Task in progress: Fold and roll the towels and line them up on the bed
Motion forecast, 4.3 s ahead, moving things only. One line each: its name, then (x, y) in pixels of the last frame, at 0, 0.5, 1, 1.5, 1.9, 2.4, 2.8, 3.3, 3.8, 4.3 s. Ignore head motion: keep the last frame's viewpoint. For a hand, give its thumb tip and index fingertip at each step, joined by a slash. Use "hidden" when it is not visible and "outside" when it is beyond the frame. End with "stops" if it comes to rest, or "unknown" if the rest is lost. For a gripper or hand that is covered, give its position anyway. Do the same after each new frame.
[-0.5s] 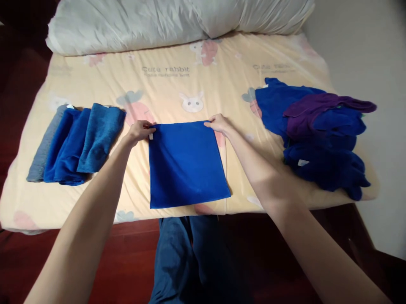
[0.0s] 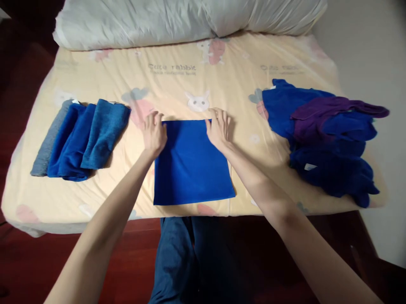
left hand: (168, 126)/(166, 118) (178, 139)/(169, 127) (176, 197)/(178, 179) (160, 208)/(168, 194) (158, 203)/(168, 193) (155, 194)/(157, 200) (156, 193)/(157, 197) stops
right hand: (207, 122)/(207, 113) (206, 134)/(210, 121) (209, 183)/(205, 167) (231, 202)/(225, 189) (234, 196)/(222, 185) (232, 187)/(231, 190) (233, 184)/(234, 192) (233, 185)/(230, 188) stops

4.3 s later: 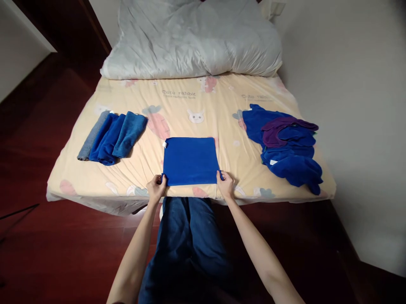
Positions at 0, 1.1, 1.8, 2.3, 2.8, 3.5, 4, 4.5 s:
left hand: (164, 175)/(163, 179) (166, 184)/(170, 174) (163, 174)/(162, 173) (163, 173)/(162, 174) (164, 173)/(163, 173) (164, 175)/(162, 171) (170, 179)/(168, 169) (164, 176)/(167, 170)
right hand: (218, 171)/(217, 175) (215, 183)/(210, 172) (220, 172)/(220, 175) (220, 172)/(221, 177) (221, 171)/(220, 174) (223, 173)/(221, 171) (219, 175)/(214, 168) (218, 178)/(213, 169)

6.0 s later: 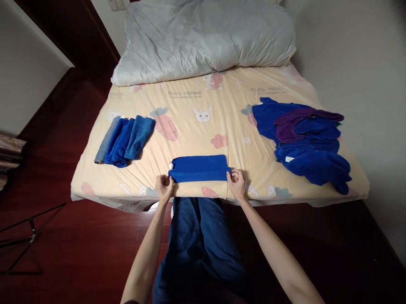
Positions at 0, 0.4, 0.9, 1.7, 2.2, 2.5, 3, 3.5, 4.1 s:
royal blue towel: (200, 169) (199, 169) (200, 168) (198, 171) (198, 173) (198, 173) (197, 174) (199, 175) (189, 167)
left hand: (171, 177)/(167, 177) (171, 177)/(169, 178) (175, 179)/(176, 171) (170, 175)/(171, 174) (169, 173)/(168, 171) (170, 173)/(168, 169) (172, 180)/(180, 167) unknown
right hand: (228, 173)/(230, 172) (229, 172)/(230, 172) (228, 176)/(222, 169) (228, 173)/(227, 173) (226, 172)/(228, 170) (228, 172)/(229, 167) (227, 181)/(213, 169) (218, 178)/(211, 168) (204, 177)/(202, 174)

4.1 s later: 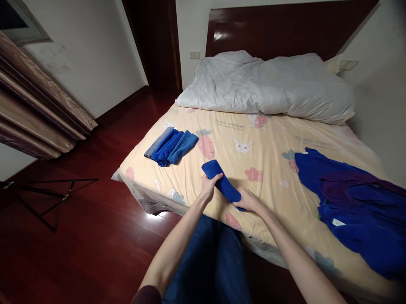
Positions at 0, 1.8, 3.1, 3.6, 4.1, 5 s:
royal blue towel: (225, 186) (180, 149) (174, 146) stops
purple towel: (339, 187) (339, 187) (346, 176) outside outside (342, 213)
left hand: (223, 173)/(217, 174) (181, 146)/(170, 129) unknown
right hand: (234, 202)/(232, 197) (174, 173)/(191, 158) (342, 203)/(338, 193) outside unknown

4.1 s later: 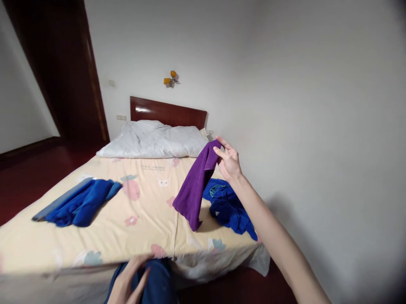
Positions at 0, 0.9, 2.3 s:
purple towel: (197, 184) (154, 200) (151, 230)
left hand: (150, 271)/(156, 259) (141, 210)/(145, 199) (133, 230)/(140, 227)
right hand: (213, 147)/(215, 136) (171, 176)/(167, 165) (204, 168)/(201, 169)

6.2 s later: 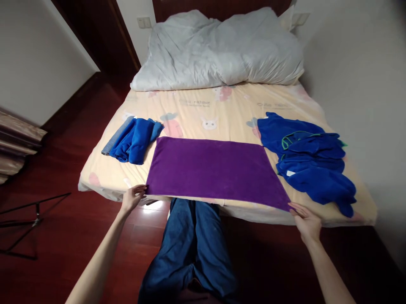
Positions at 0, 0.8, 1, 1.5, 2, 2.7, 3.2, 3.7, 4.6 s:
purple towel: (213, 171) (218, 172) (219, 172) (218, 171) (206, 166) stops
left hand: (147, 189)/(146, 186) (158, 145)/(157, 142) (155, 142)/(153, 138) (158, 138)/(157, 139) (168, 142)/(165, 134) (175, 144)/(171, 135) (169, 173)/(169, 159) (156, 178)/(152, 168) (193, 240)/(198, 231)

